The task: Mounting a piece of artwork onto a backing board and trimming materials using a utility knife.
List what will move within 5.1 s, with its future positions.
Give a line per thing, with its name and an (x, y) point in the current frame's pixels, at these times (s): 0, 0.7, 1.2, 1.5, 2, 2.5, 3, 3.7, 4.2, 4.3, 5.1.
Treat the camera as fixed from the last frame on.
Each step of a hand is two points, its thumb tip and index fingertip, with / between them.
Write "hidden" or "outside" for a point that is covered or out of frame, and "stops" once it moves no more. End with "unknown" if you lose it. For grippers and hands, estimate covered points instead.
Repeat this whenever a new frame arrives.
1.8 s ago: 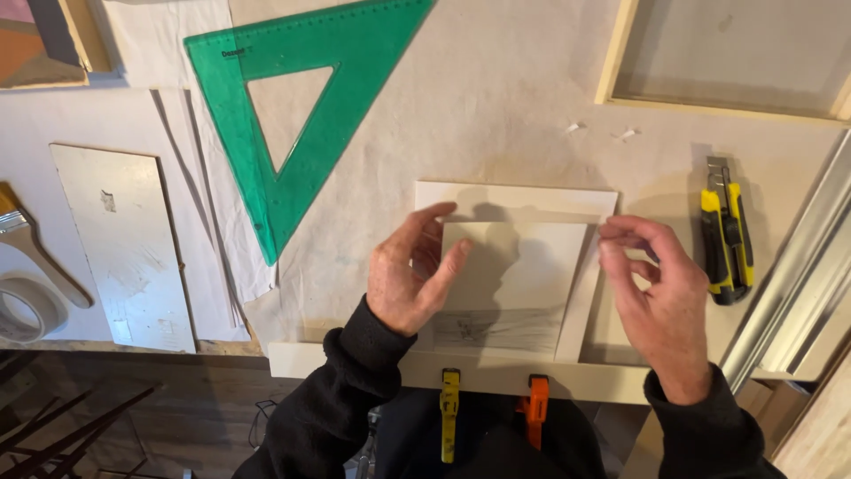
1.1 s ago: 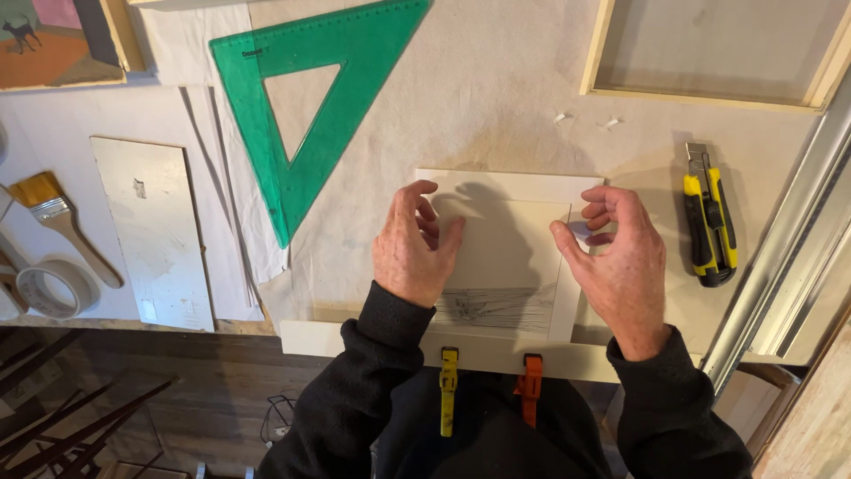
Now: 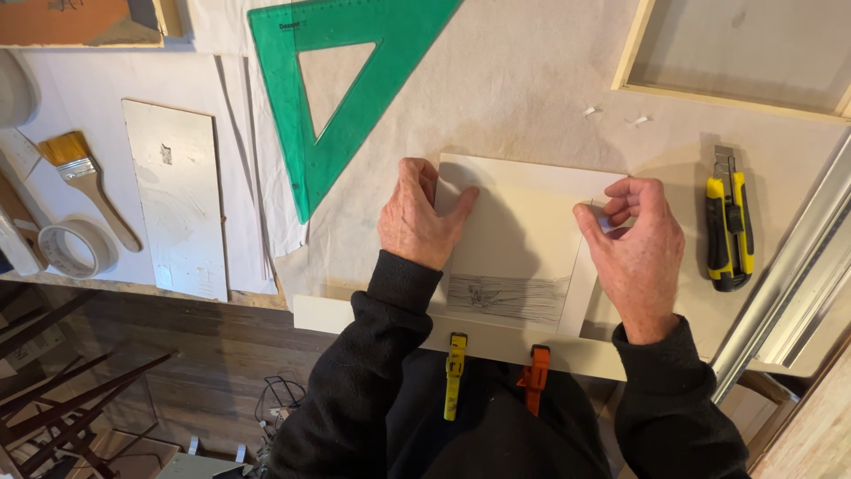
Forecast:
yellow spring clamp: (455, 374) (455, 374) (455, 374) (455, 374) (455, 374) (455, 374) (455, 374) (455, 374) (455, 374) (441, 389) (445, 349)
orange spring clamp: (536, 378) (536, 378) (536, 378) (536, 378) (536, 378) (536, 378) (536, 378) (536, 378) (536, 378) (512, 390) (522, 377)
long cream board strip: (489, 339) (489, 339) (489, 339) (489, 339) (489, 339) (489, 339) (489, 339) (489, 339) (489, 339) (478, 349) (487, 278)
white backing board: (519, 253) (519, 253) (519, 253) (519, 253) (519, 253) (519, 253) (519, 253) (519, 253) (519, 253) (490, 272) (501, 233)
line drawing on cream paper: (515, 255) (514, 255) (513, 254) (510, 255) (509, 255) (511, 255) (510, 253) (498, 236) (498, 236) (491, 249) (503, 218)
left hand: (478, 194)/(432, 179) (463, 196)/(438, 185) (470, 196)/(431, 192) (461, 194)/(431, 195) (464, 203)/(432, 198) (461, 198)/(432, 196) (451, 199)/(429, 198) (394, 305)/(383, 317) (414, 320)/(422, 312) (417, 334)/(426, 319) (423, 303)/(417, 281)
right hand: (579, 209)/(612, 197) (581, 205)/(609, 198) (571, 205)/(609, 199) (583, 203)/(605, 198) (577, 207)/(603, 200) (583, 208)/(608, 204) (587, 210)/(609, 202) (612, 301)/(624, 303) (555, 351)/(537, 348) (551, 366)/(545, 370) (539, 356)/(547, 348)

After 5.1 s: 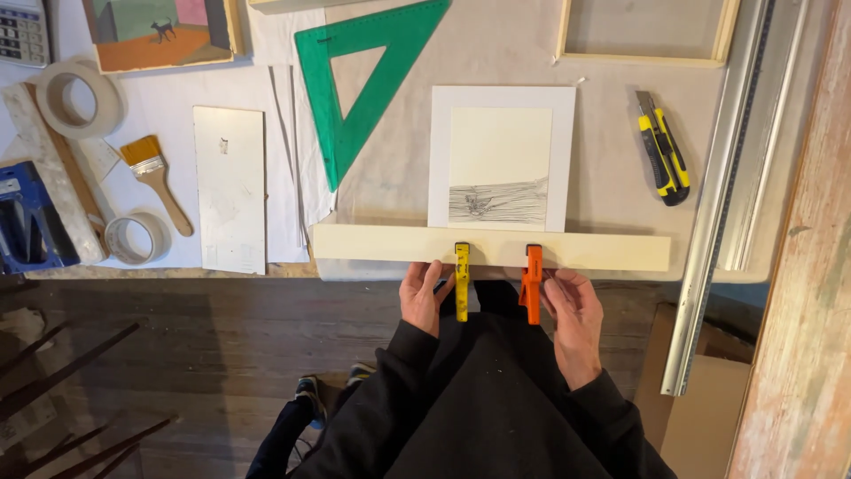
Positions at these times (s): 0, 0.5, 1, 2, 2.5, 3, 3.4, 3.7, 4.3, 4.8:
yellow spring clamp: (461, 281) (485, 276) (485, 276) (485, 276) (485, 276) (485, 276) (485, 276) (485, 276) (467, 269) (461, 255)
orange spring clamp: (533, 283) (562, 279) (562, 279) (562, 279) (562, 279) (562, 279) (562, 279) (562, 279) (542, 266) (536, 257)
long cream board strip: (492, 247) (495, 209) stops
white backing board: (500, 170) (506, 138) stops
line drawing on cream paper: (500, 166) (503, 131) stops
small white paper scrap: (555, 61) (555, 61) (570, 52) (398, 323) hidden hidden hidden hidden hidden hidden
small white paper scrap: (581, 81) (581, 81) (614, 69) (402, 320) hidden hidden hidden hidden hidden hidden
left hand: (437, 263)/(430, 249) (474, 201)/(465, 199) (574, 58)/(562, 64) (412, 329)/(412, 323) (418, 477)/(415, 462) outside/(423, 473) (410, 446)/(406, 434) (428, 340)/(432, 332) (475, 275)/(458, 267) (475, 265)/(462, 260)
right hand: (547, 281)/(553, 278) (625, 132)/(632, 126) (608, 76)/(617, 73) (401, 329)/(401, 320) (377, 288)/(377, 279) (382, 256)/(386, 249) (399, 293)/(398, 288) (562, 300)/(547, 308) (539, 263)/(528, 261) (513, 265)/(518, 263)

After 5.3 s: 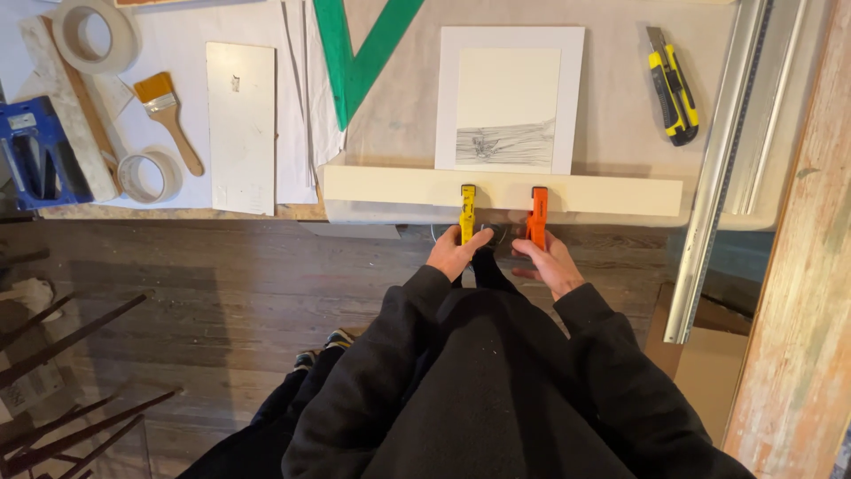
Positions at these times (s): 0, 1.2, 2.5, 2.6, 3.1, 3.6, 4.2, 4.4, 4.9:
yellow spring clamp: (467, 217) (467, 219) (613, 268) (623, 270) outside outside outside stops
orange spring clamp: (539, 220) (550, 223) (648, 280) (668, 282) outside outside (704, 94) (773, 74) (749, 64)
long cream board strip: (503, 190) (503, 190) (503, 190) (503, 190) (514, 196) (504, 182) (509, 102) (503, 113) (538, 92)
left hand: (496, 233)/(475, 240) (478, 234)/(467, 242) (596, 312)/(587, 226) (616, 319)/(609, 226) (424, 176)/(450, 146) (408, 169)/(438, 135) (419, 94)/(446, 45) (413, 87)/(441, 47) (424, 75)/(449, 30)
right hand: (513, 239)/(520, 234) (529, 240)/(532, 257) (571, 296)/(592, 270) (600, 289)/(620, 268) outside (835, 193)/(836, 192) (663, 127)/(683, 81) (717, 117)/(764, 100) (695, 108)/(735, 76)

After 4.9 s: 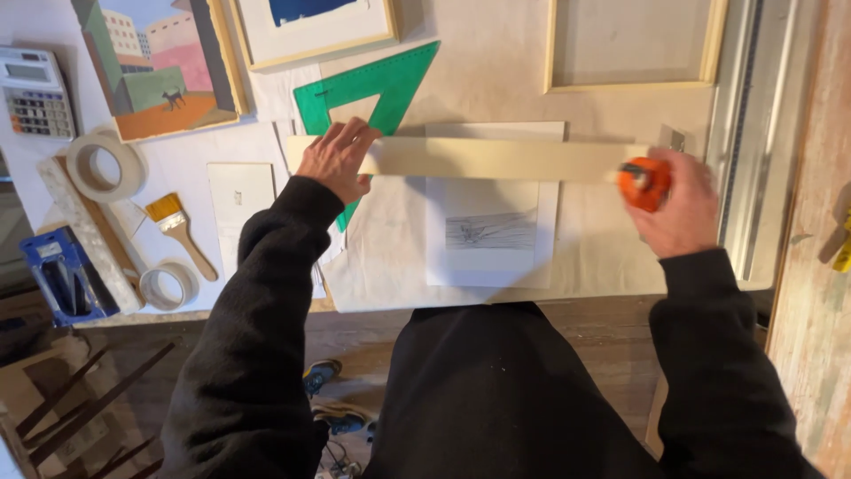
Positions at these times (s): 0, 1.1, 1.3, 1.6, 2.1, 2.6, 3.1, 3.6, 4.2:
orange spring clamp: (644, 182) (572, 148) (572, 150) (570, 152) (559, 311) (568, 358) (541, 293) (594, 228) (515, 139)
long cream board strip: (481, 160) (483, 140) (482, 140) (482, 143) (472, 149) (474, 141) (468, 151) (466, 165) (460, 170)
white backing board: (493, 206) (493, 206) (493, 206) (493, 206) (469, 212) (471, 214) (466, 219) (459, 233) (450, 230)
line drawing on cream paper: (493, 204) (493, 204) (493, 204) (493, 204) (468, 208) (471, 209) (465, 215) (458, 230) (448, 227)
left hand: (358, 173)/(375, 133) (437, 162)/(458, 119) (437, 161)/(453, 126) (436, 163)/(451, 128) (458, 157)/(463, 129) (464, 145)/(461, 122) (460, 154)/(459, 138) (452, 162)/(459, 147) (452, 165)/(460, 156)
right hand: (621, 188)/(654, 160) (570, 161)/(580, 129) (570, 163)/(580, 130) (571, 164)/(576, 132) (535, 324)/(541, 293) (554, 372)/(552, 341) (525, 316)/(529, 298) (593, 252)/(587, 210) (544, 100)/(547, 108)

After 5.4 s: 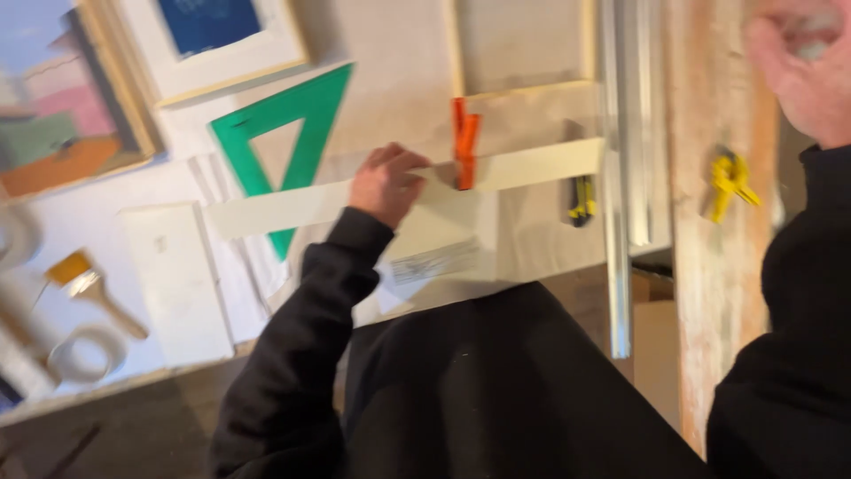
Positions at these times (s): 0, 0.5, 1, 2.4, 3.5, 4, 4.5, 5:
green plastic set square: (282, 146) (282, 146) (282, 146) (282, 146) (309, 126) (296, 79) (433, 323) (430, 317)
yellow spring clamp: (730, 184) (720, 175) hidden (416, 164) (392, 153) (392, 153) (392, 153) hidden
long cream board strip: (412, 189) (416, 192) (420, 186) (409, 177) (424, 176) (424, 176) (424, 176) hidden
left hand: (419, 181)/(427, 165) (411, 186)/(423, 169) (398, 172)/(422, 151) (392, 163)/(383, 147) (363, 147)/(321, 126) (340, 108)/(312, 73) (475, 333)/(461, 304) (417, 322)/(378, 304)
right hand: (734, 62)/(738, 49) (697, 207)/(739, 178) unknown

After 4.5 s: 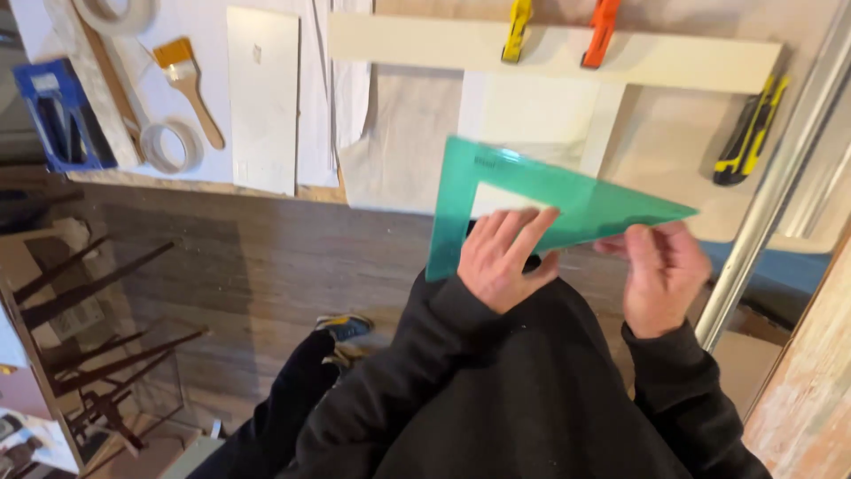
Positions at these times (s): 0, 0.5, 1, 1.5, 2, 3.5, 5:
green plastic set square: (525, 200) (492, 217) (484, 210) (483, 210) (482, 208) (558, 208) (564, 211)
left hand: (550, 246)/(552, 203) (480, 228)/(446, 195) (478, 223)/(450, 193) (474, 221)/(447, 191) (474, 221)/(446, 191) (514, 238)/(495, 198) (513, 237)/(496, 197)
right hand: (637, 227)/(636, 215) (586, 232)/(584, 225) (583, 223)/(615, 192) (580, 219)/(609, 191) (580, 219)/(608, 190) (626, 220)/(662, 196) (628, 219)/(661, 197)

